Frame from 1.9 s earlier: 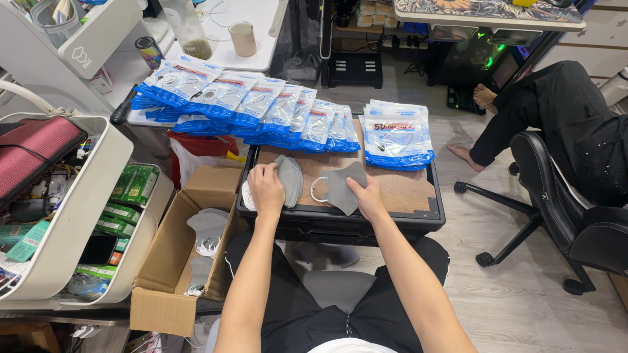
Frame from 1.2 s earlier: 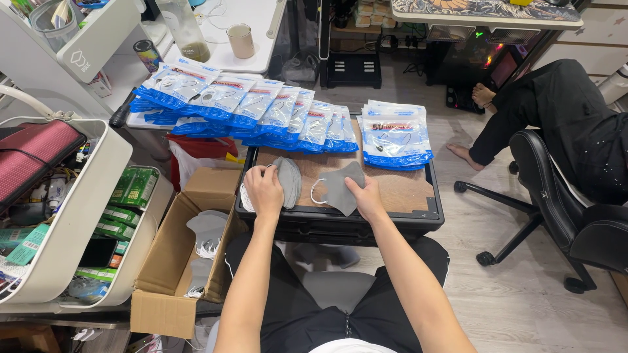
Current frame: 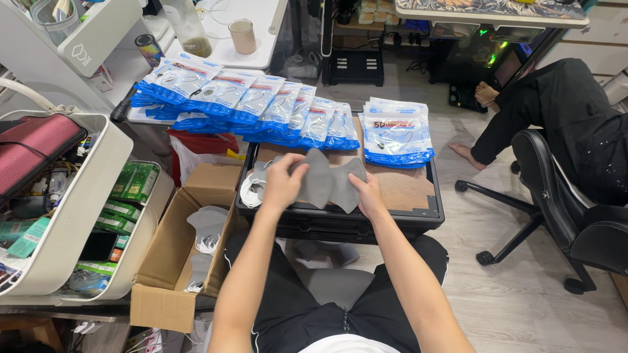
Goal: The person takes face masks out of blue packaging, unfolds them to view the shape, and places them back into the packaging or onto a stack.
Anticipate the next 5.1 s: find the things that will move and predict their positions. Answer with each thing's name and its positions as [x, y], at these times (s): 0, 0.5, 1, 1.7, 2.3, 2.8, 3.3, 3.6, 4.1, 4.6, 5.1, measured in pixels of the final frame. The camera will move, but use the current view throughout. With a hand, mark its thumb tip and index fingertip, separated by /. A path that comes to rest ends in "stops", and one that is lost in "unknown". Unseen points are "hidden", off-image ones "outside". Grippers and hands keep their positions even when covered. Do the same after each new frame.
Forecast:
grey face mask: [313, 178] [345, 186] [344, 187] [343, 187] hidden hidden hidden hidden hidden hidden hidden
grey face mask: hidden [281, 179] [281, 179] [281, 179] [281, 179] [281, 179] [286, 179] [298, 179] [344, 191] stops
left hand: [307, 165]/[307, 160] [340, 172]/[337, 170] [338, 172]/[336, 172] [337, 172]/[333, 173] [302, 161]/[297, 157] [282, 168]/[272, 159] [276, 167]/[274, 163] [298, 161]/[295, 155] [346, 171]/[341, 167] stops

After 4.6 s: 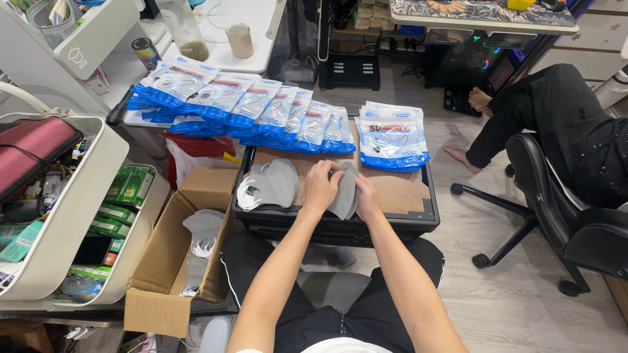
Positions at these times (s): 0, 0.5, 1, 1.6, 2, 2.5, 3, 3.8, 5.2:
grey face mask: [276, 183] [276, 183] [276, 183] [276, 183] [283, 182] [284, 176] [344, 186] [343, 188] hidden
left hand: [343, 172]/[338, 170] [345, 171]/[337, 170] [346, 171]/[335, 170] [275, 168]/[271, 163] [283, 174]/[268, 166] [272, 165]/[274, 163] [340, 168]/[339, 168] [343, 170]/[338, 167] [278, 172]/[268, 165]

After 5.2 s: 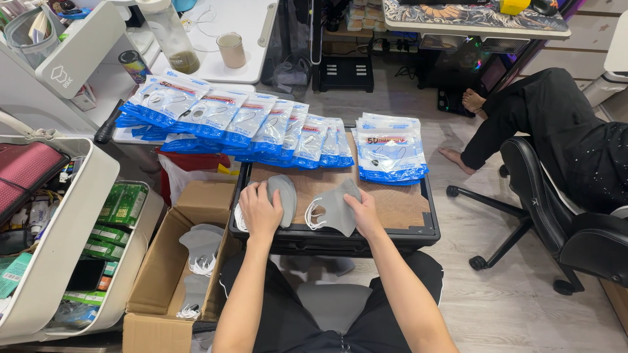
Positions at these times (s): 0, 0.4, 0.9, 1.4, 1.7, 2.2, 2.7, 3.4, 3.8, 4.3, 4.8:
grey face mask: [281, 199] [280, 201] [285, 199] [343, 207] [346, 208] [345, 209] hidden hidden hidden hidden hidden
grey face mask: hidden hidden hidden [276, 202] [276, 202] [276, 202] [276, 202] [276, 202] [282, 203] [312, 200] [350, 210]
left hand: [276, 191]/[266, 184] [276, 191]/[266, 185] [275, 182]/[273, 181] [341, 191]/[337, 183] [345, 191]/[341, 185] [344, 192]/[337, 186] [338, 187]/[328, 184] [278, 192]/[265, 185] [276, 192]/[269, 187] [295, 182]/[295, 177] [343, 192]/[342, 189]
right hand: [344, 195]/[342, 188] [344, 195]/[343, 188] [345, 196]/[343, 188] [345, 193]/[340, 188] [356, 187]/[344, 184] [345, 198]/[342, 189] [343, 197]/[342, 187] [345, 197]/[344, 187] [345, 197]/[345, 187] [344, 197]/[343, 188] [353, 191]/[344, 187]

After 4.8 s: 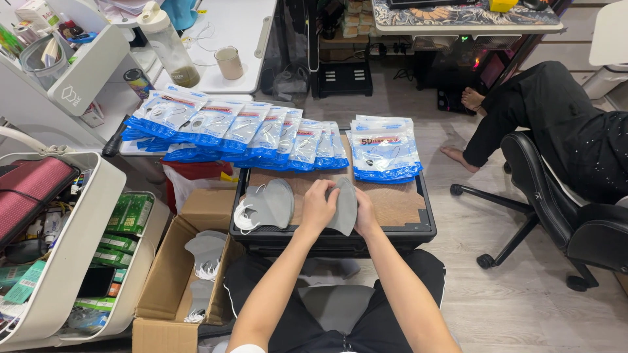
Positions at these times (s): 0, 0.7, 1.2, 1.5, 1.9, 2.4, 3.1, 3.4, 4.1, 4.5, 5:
grey face mask: [272, 203] [272, 203] [272, 203] [272, 203] [272, 203] [274, 204] [325, 207] [340, 207] [342, 207] hidden hidden
left hand: [337, 190]/[336, 187] [337, 190]/[332, 186] [307, 183]/[304, 182] [277, 190]/[274, 186] [276, 194]/[266, 187] [273, 195]/[265, 188] [323, 186]/[321, 182] [340, 188]/[338, 185] [339, 188]/[336, 183] [321, 185]/[318, 179] [273, 192]/[266, 185]

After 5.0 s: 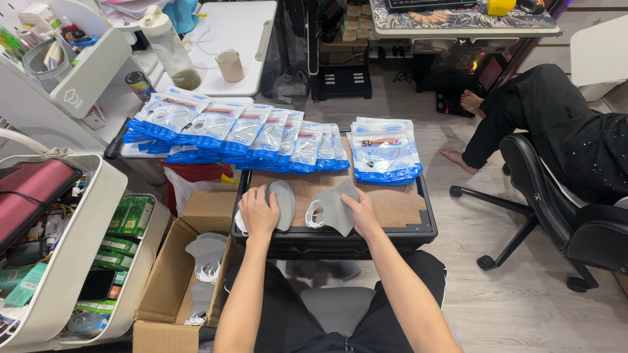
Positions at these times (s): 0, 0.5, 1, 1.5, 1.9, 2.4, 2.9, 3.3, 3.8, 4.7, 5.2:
grey face mask: [281, 204] [280, 203] [283, 204] [339, 207] [347, 206] [345, 206] [343, 209] hidden hidden hidden hidden
grey face mask: hidden hidden hidden [274, 204] [274, 204] [274, 204] [274, 204] [274, 204] [274, 204] [283, 205] [326, 201]
left hand: [273, 193]/[267, 187] [276, 194]/[267, 189] [272, 190]/[269, 191] [336, 193]/[333, 185] [342, 190]/[340, 184] [339, 190]/[337, 184] [338, 189]/[337, 185] [302, 184]/[299, 182] [278, 193]/[267, 185] [273, 192]/[270, 192] [319, 188]/[315, 180]
right hand: [342, 195]/[342, 186] [342, 195]/[342, 186] [341, 195]/[341, 186] [341, 193]/[340, 187] [359, 184]/[339, 186] [343, 195]/[340, 187] stops

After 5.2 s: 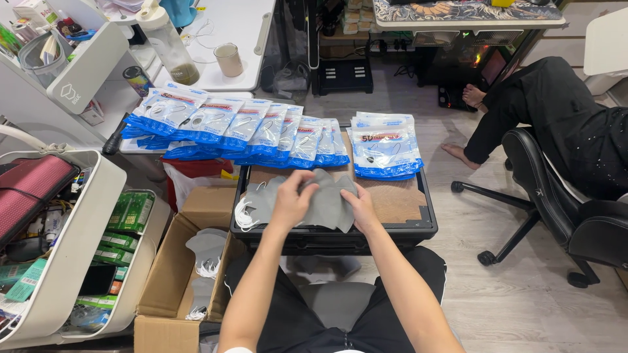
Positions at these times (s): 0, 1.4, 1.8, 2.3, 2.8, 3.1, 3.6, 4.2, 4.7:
grey face mask: [323, 198] [341, 206] hidden hidden hidden hidden hidden hidden hidden
grey face mask: [268, 201] [268, 201] [268, 201] [268, 201] [268, 201] [276, 203] [285, 201] [343, 206] [342, 203]
left hand: [318, 184]/[314, 176] [343, 189]/[335, 182] [323, 180]/[322, 181] [277, 187]/[271, 185] [277, 190]/[265, 185] [273, 191]/[266, 185] [278, 185]/[278, 182] [343, 188]/[341, 180] [338, 185]/[330, 179]

